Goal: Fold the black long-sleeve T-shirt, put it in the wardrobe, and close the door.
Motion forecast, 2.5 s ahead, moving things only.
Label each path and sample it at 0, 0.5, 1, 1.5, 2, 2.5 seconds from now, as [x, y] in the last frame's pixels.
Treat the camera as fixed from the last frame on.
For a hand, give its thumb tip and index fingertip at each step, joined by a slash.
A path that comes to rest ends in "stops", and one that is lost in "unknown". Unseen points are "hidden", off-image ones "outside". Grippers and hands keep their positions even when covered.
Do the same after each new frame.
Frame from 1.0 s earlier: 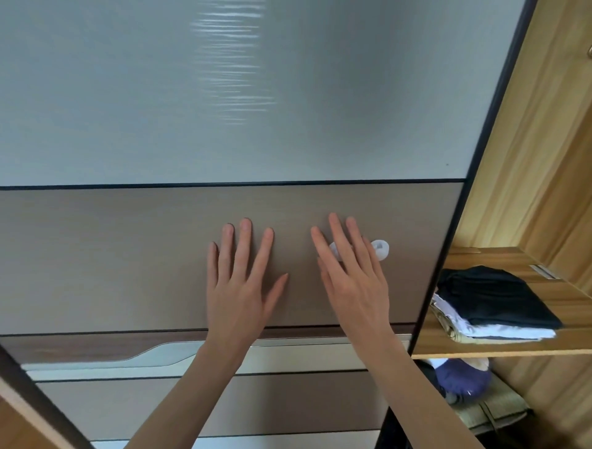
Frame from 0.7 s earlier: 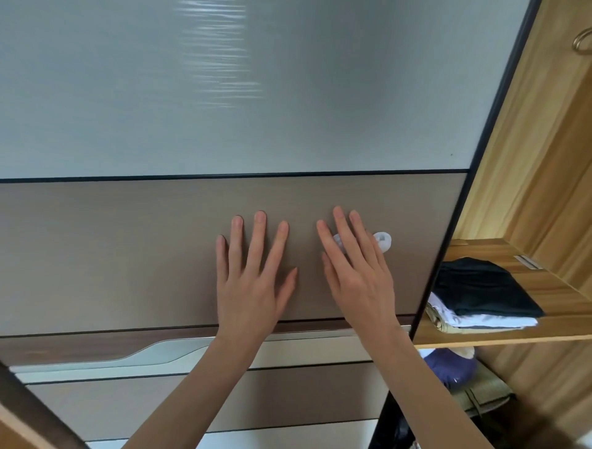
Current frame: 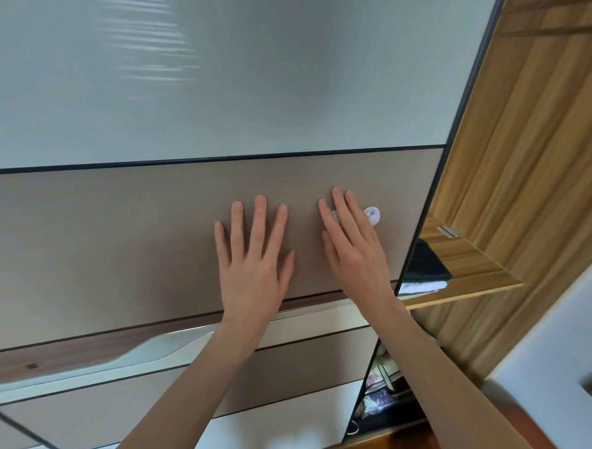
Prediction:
grey and beige sliding wardrobe door: [204, 187] [283, 181] [343, 177] [395, 173] [429, 171] [464, 168]
left hand: [287, 247]/[275, 210] [361, 237]/[354, 200] [400, 237]/[396, 199] [393, 234]/[387, 200] [437, 233]/[435, 198] [453, 238]/[455, 200]
right hand: [330, 229]/[329, 199] [399, 220]/[402, 192] [445, 219]/[461, 187] [439, 228]/[469, 186] [487, 220]/[517, 183] [515, 217]/[546, 180]

